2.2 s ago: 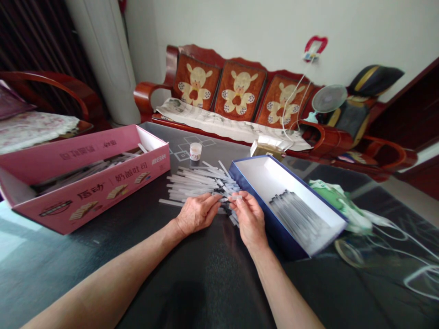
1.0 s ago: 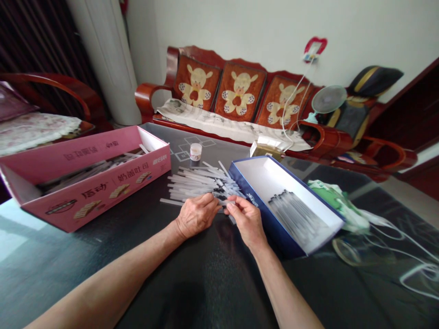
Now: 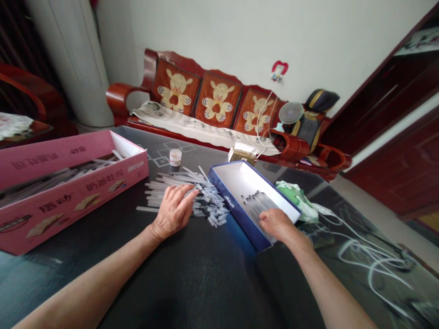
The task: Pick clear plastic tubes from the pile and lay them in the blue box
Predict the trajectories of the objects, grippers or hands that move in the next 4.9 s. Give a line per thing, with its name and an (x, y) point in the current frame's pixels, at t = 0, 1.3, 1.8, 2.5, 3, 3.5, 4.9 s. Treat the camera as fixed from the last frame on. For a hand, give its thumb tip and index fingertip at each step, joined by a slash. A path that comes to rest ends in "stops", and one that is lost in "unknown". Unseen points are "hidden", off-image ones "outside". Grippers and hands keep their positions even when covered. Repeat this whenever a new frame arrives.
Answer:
clear plastic tube: (150, 209) (150, 209) (157, 212) (148, 182) (156, 185) (165, 183) (184, 196)
left hand: (189, 203)/(199, 192) (145, 189)/(150, 183) (149, 212)/(151, 211) (166, 178)/(170, 173) (174, 191)/(180, 182) (175, 190)/(179, 183) (191, 203)/(190, 200)
right hand: (263, 221)/(262, 225) (170, 216)/(170, 214) (173, 216)/(173, 211) (191, 207)/(188, 207) (191, 218)/(189, 218) (194, 212)/(193, 213) (207, 203)/(204, 198)

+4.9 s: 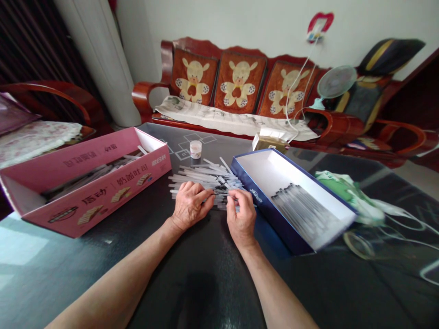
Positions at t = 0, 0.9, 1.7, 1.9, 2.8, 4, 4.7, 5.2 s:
clear plastic tube: (204, 193) (199, 190) (212, 192) (212, 193) (213, 196) stops
left hand: (213, 197)/(213, 194) (205, 191)/(212, 182) (214, 199)/(218, 192) (214, 200)/(218, 193) (215, 200)/(217, 195) (216, 203)/(219, 199) stops
right hand: (231, 198)/(228, 193) (210, 212)/(208, 209) (223, 196)/(223, 192) (222, 197)/(222, 193) (220, 199)/(219, 195) (223, 200)/(219, 205) (221, 201)/(219, 207) (222, 197)/(218, 213)

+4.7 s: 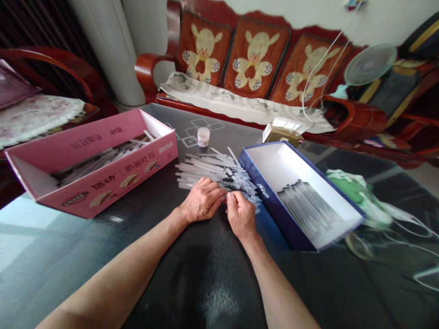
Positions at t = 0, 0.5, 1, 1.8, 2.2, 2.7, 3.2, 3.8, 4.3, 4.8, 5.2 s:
clear plastic tube: (224, 192) (223, 191) (208, 177) (202, 174) (203, 178) (206, 177) (216, 182) (212, 182) (206, 180) stops
left hand: (223, 199)/(226, 195) (223, 199)/(228, 194) (211, 179)/(213, 175) (207, 180)/(212, 170) (211, 180)/(210, 175) (212, 181)/(211, 176) (218, 190)/(222, 180) (216, 187)/(220, 178) stops
right hand: (229, 195)/(226, 201) (230, 191)/(225, 206) (227, 192)/(218, 203) (245, 192)/(241, 188) (226, 179)/(228, 179) (226, 180)/(228, 178) (231, 186)/(231, 181) (233, 187)/(231, 182) (216, 204)/(212, 200) (258, 217)/(250, 214) (248, 218)/(245, 216)

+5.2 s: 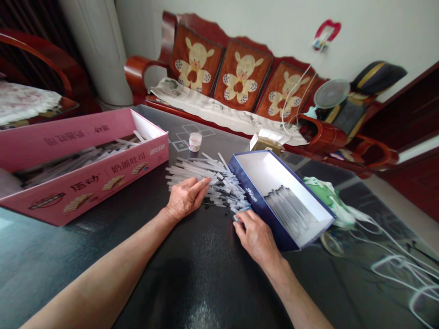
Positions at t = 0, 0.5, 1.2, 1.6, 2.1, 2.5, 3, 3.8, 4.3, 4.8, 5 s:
clear plastic tube: (198, 184) (202, 183) (205, 185) (206, 186) (206, 190) (208, 191) (218, 186) hidden hidden hidden hidden
left hand: (206, 188)/(210, 179) (208, 189)/(211, 181) (209, 191)/(212, 182) (209, 190)/(206, 189) (209, 190)/(205, 191) (210, 192)/(205, 192) (205, 186)/(206, 179) (192, 179)/(195, 168) (188, 176)/(192, 173) (202, 187)/(202, 179) (201, 186)/(201, 182)
right hand: (238, 221)/(235, 219) (232, 184)/(232, 179) (222, 185)/(222, 179) (218, 186)/(218, 181) (217, 185)/(217, 182) (216, 185)/(217, 183) (228, 184)/(227, 178) (278, 223)/(280, 226) (278, 207)/(280, 214) (228, 193)/(222, 187) (230, 193)/(225, 187)

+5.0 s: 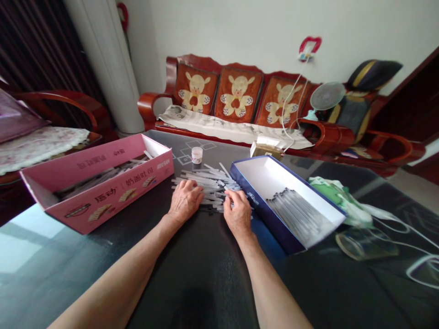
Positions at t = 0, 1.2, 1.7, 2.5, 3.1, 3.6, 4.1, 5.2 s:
clear plastic tube: hidden (181, 189) (185, 188) (202, 192) (204, 193) (201, 194) (199, 190) (209, 192)
thin pen refill: hidden hidden hidden (241, 189) (231, 188) (218, 190) hidden hidden
left hand: (203, 193)/(202, 190) (196, 186)/(197, 181) (194, 185)/(195, 182) (208, 196)/(210, 191) (209, 198)/(212, 192) (209, 196)/(209, 193) (204, 194)/(211, 185) (209, 197)/(215, 190)
right hand: (230, 197)/(224, 192) (204, 209)/(203, 209) (205, 208)/(203, 209) (231, 186)/(230, 183) (225, 188)/(223, 186) (232, 186)/(233, 186) (212, 205)/(210, 208) (217, 192)/(219, 189)

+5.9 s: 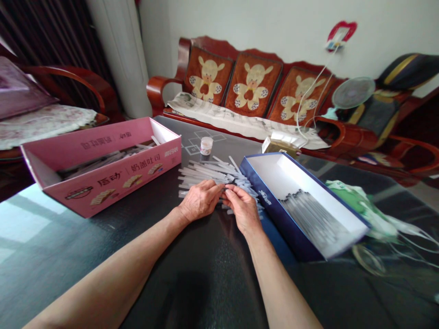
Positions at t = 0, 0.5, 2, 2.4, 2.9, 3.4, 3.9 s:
clear plastic tube: (221, 187) (220, 187) (224, 187) (223, 188) (224, 190) (228, 182) (216, 173)
right hand: (226, 189)/(226, 185) (227, 189)/(226, 184) (233, 186)/(231, 203) (231, 191)/(227, 194) (231, 189)/(226, 198) (242, 185)/(238, 186) (225, 195)/(222, 190)

